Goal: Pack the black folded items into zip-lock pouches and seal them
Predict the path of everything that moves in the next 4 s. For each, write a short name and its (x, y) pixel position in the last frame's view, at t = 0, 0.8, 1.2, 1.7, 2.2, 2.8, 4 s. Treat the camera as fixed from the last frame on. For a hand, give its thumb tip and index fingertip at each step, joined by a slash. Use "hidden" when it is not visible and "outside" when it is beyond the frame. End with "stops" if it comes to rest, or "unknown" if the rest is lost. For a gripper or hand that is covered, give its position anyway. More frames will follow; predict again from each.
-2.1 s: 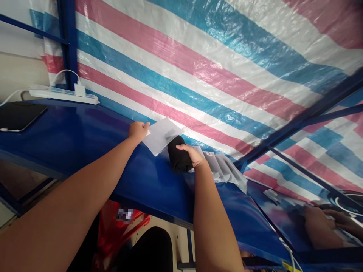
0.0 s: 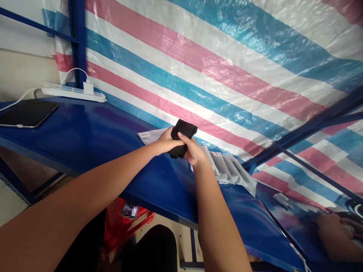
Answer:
frosted zip-lock pouch: (152, 137) (157, 138) (158, 139) (157, 132) (157, 130) (145, 132) (148, 131)
black folded fabric item: (182, 138) (188, 143) (186, 145) (182, 145) (178, 147) (172, 146) (178, 149)
left hand: (187, 142)/(183, 132) (170, 148)/(166, 145) (168, 149)/(166, 145) (168, 139)/(169, 140) (167, 134)/(170, 132) (180, 129)/(174, 129) (162, 141)/(160, 140)
right hand: (178, 133)/(176, 132) (189, 135)/(191, 135) (187, 136)/(189, 135) (182, 137)/(183, 135) (177, 139)/(178, 135) (169, 141)/(172, 131) (176, 142)/(176, 142)

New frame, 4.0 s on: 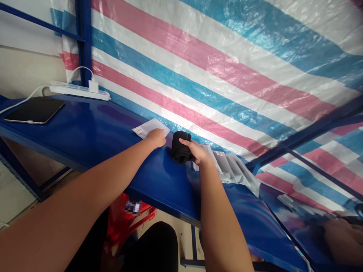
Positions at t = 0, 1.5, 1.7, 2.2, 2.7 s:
frosted zip-lock pouch: (151, 129) (174, 126) (174, 124) (171, 129) (175, 132)
left hand: (165, 140)/(163, 139) (181, 131)/(183, 133) (181, 135)/(184, 136) (179, 134)/(184, 137) (176, 140)/(180, 140)

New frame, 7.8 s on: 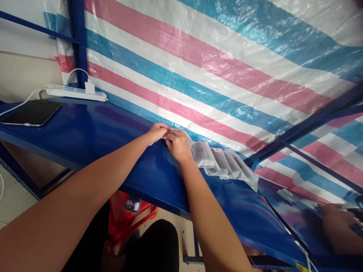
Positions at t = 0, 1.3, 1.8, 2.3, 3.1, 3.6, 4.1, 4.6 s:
frosted zip-lock pouch: (177, 136) (168, 129) stops
left hand: (166, 133)/(170, 129) (157, 119)/(152, 121) (154, 116)/(150, 121) (163, 125)/(160, 128) unknown
right hand: (167, 139)/(164, 137) (184, 136)/(181, 135) (184, 137)/(183, 135) (170, 137)/(171, 138) (171, 138)/(171, 138) stops

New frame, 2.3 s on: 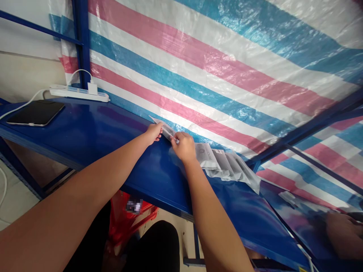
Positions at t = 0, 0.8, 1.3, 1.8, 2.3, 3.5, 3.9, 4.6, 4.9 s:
frosted zip-lock pouch: (168, 132) (169, 133) (168, 132) (169, 132) (169, 132) (169, 133) (168, 133) (170, 135) (169, 140)

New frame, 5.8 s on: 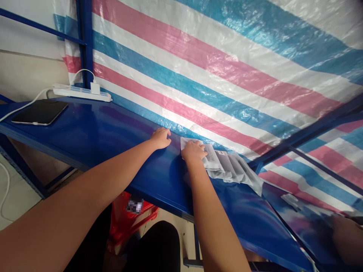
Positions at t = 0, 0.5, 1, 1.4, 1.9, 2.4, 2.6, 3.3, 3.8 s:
frosted pouch with dark contents: (254, 179) (254, 179) (254, 179) (254, 179) (254, 179) (247, 175) (246, 173) (263, 169) (194, 127)
left hand: (169, 140)/(170, 137) (168, 139)/(171, 138) (168, 139)/(172, 137) (169, 139)/(171, 138) (175, 141)/(177, 141) (186, 155)/(190, 153) (185, 156)/(190, 154) (187, 158)/(191, 156) (185, 125)/(187, 132)
right hand: (187, 150)/(190, 145) (187, 145)/(190, 144) (184, 144)/(188, 142) (185, 143)/(189, 140) (258, 170)/(268, 170) (247, 174)/(251, 175) (245, 173)/(249, 174) (285, 173)/(287, 171) (215, 130)/(209, 131)

